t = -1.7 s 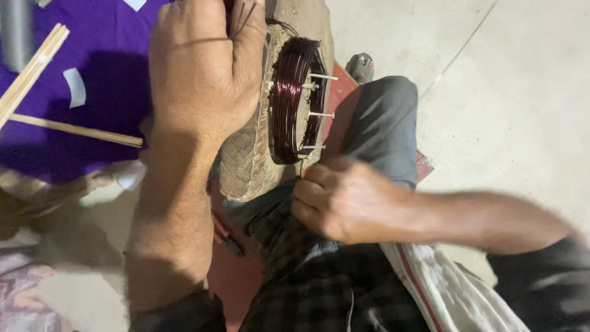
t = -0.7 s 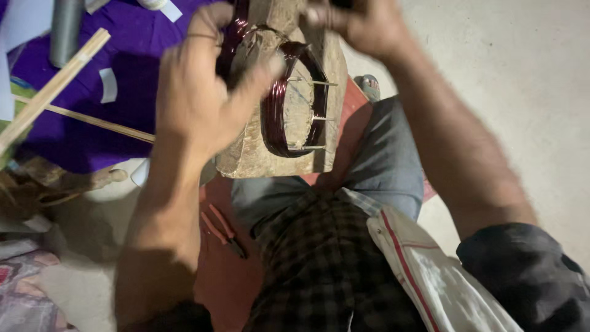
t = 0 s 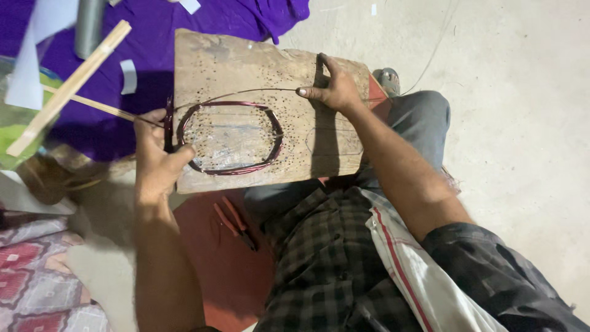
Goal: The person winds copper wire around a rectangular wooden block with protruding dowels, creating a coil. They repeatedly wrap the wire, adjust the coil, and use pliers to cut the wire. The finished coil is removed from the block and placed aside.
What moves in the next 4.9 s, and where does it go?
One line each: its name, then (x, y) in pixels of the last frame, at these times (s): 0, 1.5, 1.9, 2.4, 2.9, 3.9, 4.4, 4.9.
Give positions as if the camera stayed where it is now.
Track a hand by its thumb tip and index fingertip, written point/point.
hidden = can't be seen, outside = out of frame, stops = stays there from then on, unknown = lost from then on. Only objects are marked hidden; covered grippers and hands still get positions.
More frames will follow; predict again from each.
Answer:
wooden board with nails: (267, 113) (272, 129) (274, 127) (277, 128) (275, 129) (266, 120) (275, 113) (273, 116)
coiled copper wire bundle: (226, 138) (236, 146) stops
left hand: (191, 143)/(163, 109) (206, 152)/(194, 141) (202, 151)/(193, 141) (201, 150)/(193, 140) (203, 154)/(194, 142) (201, 155)/(189, 140) stops
right hand: (298, 96)/(322, 52) (291, 169)/(269, 159) (281, 159)/(266, 153) (288, 157)/(277, 159) (281, 147)/(297, 154) (246, 123)/(241, 93) (288, 87)/(282, 80) (260, 99)/(259, 91)

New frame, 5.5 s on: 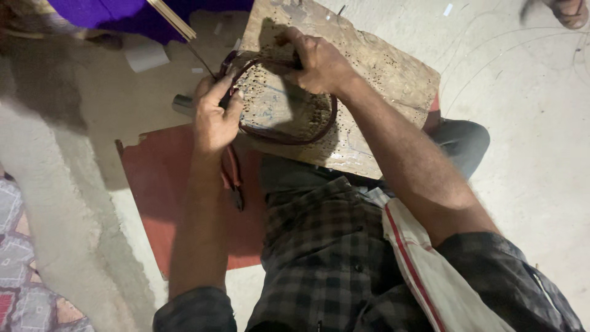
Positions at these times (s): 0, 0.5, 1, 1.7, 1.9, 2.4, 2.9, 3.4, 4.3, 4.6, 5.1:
wooden board with nails: (332, 92) (332, 106) stops
coiled copper wire bundle: (281, 100) (265, 101) (223, 120) (385, 145) (388, 159) (405, 178) (411, 176) (419, 164) (405, 152) (417, 152) (417, 150)
left hand: (238, 96)/(235, 71) (226, 95)/(226, 86) (212, 129)/(193, 115) (376, 173)/(350, 179) (363, 172)/(346, 191) (396, 177)/(370, 192) (403, 176)/(378, 191) (412, 174)/(398, 184) (419, 178)/(413, 169) (419, 181)/(415, 170) (416, 190)/(416, 179)
right hand: (288, 70)/(283, 41) (271, 72)/(273, 75) (285, 117)/(280, 80) (368, 200)/(377, 164) (383, 191)/(392, 170) (453, 201)/(457, 195) (428, 235)/(431, 231) (444, 225)/(441, 222) (402, 209)/(417, 198) (413, 205)/(434, 198) (434, 188)/(440, 187)

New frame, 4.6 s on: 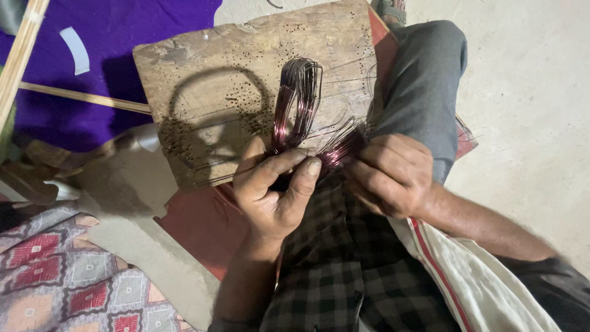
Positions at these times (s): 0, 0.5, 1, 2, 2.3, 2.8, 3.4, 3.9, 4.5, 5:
left hand: (315, 160)/(307, 151) (329, 163)/(320, 154) (332, 159)/(324, 150) (337, 159)/(328, 152) (328, 154)/(320, 148) (320, 146)/(314, 142) (319, 141)/(311, 138) (311, 157)/(316, 149) (328, 177)/(319, 158) (327, 169)/(322, 153)
right hand: (344, 172)/(353, 161) (351, 149)/(358, 143) (343, 170)/(350, 150) (344, 185)/(344, 172) (345, 163)/(350, 149) (333, 145)/(362, 137) (327, 159)/(353, 149) (341, 139)/(355, 129) (344, 160)/(345, 155) (353, 182)/(359, 169)

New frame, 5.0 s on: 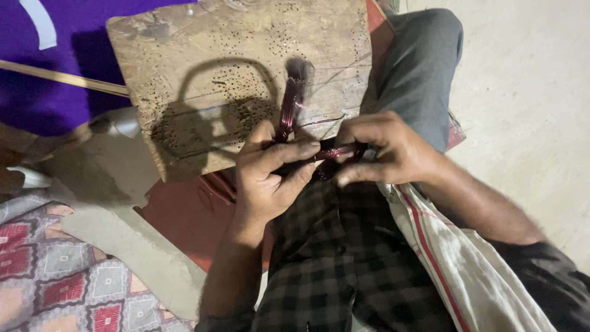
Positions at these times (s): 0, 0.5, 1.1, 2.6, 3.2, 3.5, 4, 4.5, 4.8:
wooden board with nails: (242, 80) (242, 80) (250, 75) (250, 115) (243, 127) (244, 134) (237, 112) (229, 101) (235, 80)
coiled copper wire bundle: (302, 124) (314, 134) (387, 99) hidden (105, 14) (129, 30) (78, 1) (64, 8) outside
left hand: (319, 163)/(314, 146) (328, 175)/(320, 121) (138, 127)/(98, 123) (240, 126)/(155, 60) (193, 125)/outside (192, 89)/(116, 23) (154, 70)/(110, 60) (137, 67)/(107, 78) (135, 76)/(103, 86)
right hand: (344, 177)/(350, 164) (322, 144)/(327, 103) (423, 99)/(408, 70) unknown

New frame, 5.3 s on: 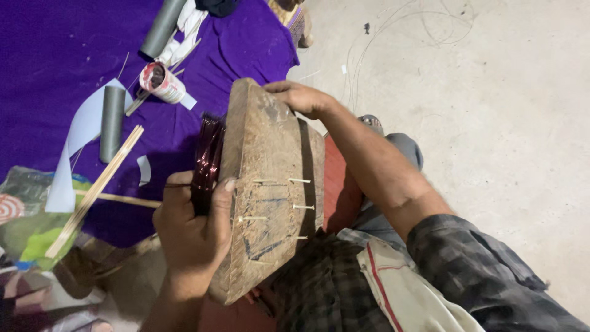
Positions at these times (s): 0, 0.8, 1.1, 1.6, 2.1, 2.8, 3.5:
coiled copper wire bundle: (208, 159) (212, 164) (211, 159) (213, 164) (214, 163) (210, 157) (222, 150)
left hand: (225, 180)/(210, 184) (234, 182)/(213, 176) (236, 180)/(216, 170) (234, 181)/(223, 181) (238, 180)/(226, 182) (233, 176)/(221, 200) (242, 168)/(234, 193)
right hand: (265, 98)/(258, 95) (262, 95)/(262, 87) (269, 170)/(257, 152) (263, 170)/(257, 163) (264, 186)/(260, 178) (264, 190)/(257, 182) (285, 190)/(276, 169)

